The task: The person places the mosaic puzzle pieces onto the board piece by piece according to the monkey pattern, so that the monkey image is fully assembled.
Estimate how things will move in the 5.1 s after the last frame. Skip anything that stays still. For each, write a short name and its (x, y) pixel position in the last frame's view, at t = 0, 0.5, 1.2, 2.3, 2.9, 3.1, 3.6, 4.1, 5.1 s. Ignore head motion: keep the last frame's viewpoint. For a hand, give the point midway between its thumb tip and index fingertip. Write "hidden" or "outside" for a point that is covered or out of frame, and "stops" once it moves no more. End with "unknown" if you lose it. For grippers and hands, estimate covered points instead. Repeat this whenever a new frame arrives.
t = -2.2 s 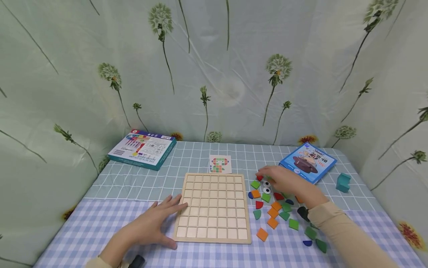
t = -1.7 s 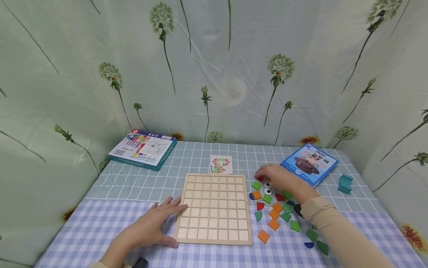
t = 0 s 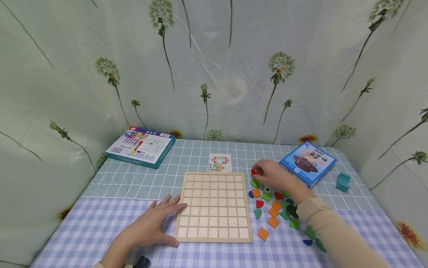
red quarter-circle tile: (254, 173) (238, 180) (231, 183) stops
right hand: (251, 176) (234, 185) (228, 187) (226, 188) (244, 177) (255, 175) (270, 179) (271, 181) (268, 177)

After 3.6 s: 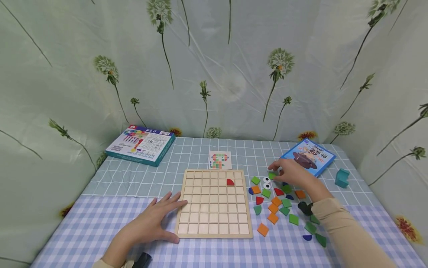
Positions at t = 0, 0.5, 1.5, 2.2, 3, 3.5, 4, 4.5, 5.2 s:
light green square tile: (272, 176) (272, 176) (269, 173) (256, 170) (228, 177) (222, 181) stops
right hand: (269, 176) (270, 178) (268, 174) (254, 172) (226, 179) (220, 184) (221, 185) (220, 185) (240, 179)

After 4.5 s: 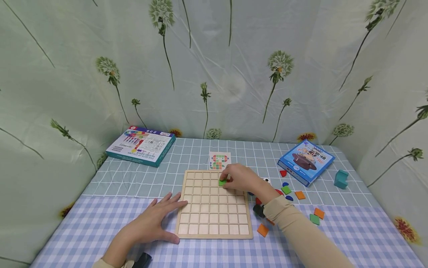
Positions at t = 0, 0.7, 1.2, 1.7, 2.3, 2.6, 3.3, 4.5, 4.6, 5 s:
light green square tile: (266, 194) (266, 194) (266, 194) (266, 193) (266, 193) (266, 194) (259, 185) (216, 181) stops
right hand: (220, 186) (240, 180) (257, 186) (263, 194) (263, 196) (263, 197) (256, 187) (214, 182) (213, 182) (211, 183)

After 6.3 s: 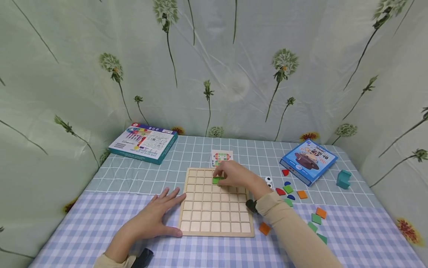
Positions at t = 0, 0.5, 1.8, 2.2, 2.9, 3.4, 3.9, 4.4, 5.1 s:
light green square tile: hidden hidden (257, 180) (257, 180) (255, 179) (240, 174) (224, 175) (210, 178) (208, 180)
right hand: (214, 182) (234, 174) (255, 181) (255, 182) (252, 181) (237, 178) (220, 177) (208, 179) (204, 182)

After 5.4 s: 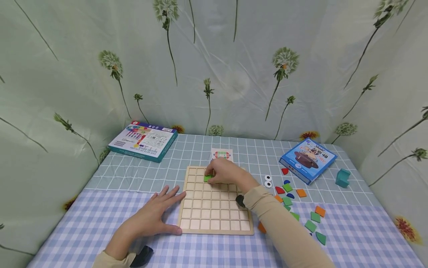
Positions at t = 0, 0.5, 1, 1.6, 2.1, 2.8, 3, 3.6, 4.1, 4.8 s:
red quarter-circle tile: (285, 171) (285, 171) (285, 171) (285, 171) (285, 171) (283, 171) (280, 170) (273, 170) (270, 170) (263, 169)
right hand: (204, 181) (204, 181) (208, 179) (257, 168) (283, 172) (282, 176) (279, 175) (273, 172) (269, 174) (262, 172)

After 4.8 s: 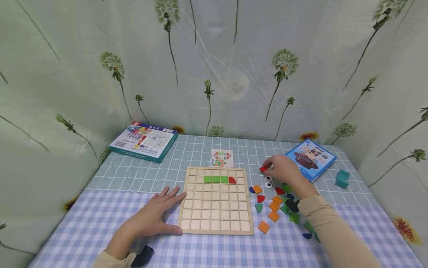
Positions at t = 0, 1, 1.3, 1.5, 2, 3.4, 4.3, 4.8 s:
red quarter-circle tile: (263, 169) (208, 174) (202, 178) stops
right hand: (262, 172) (206, 177) (201, 180) (199, 180) (197, 180) (201, 181) (248, 184) (254, 190)

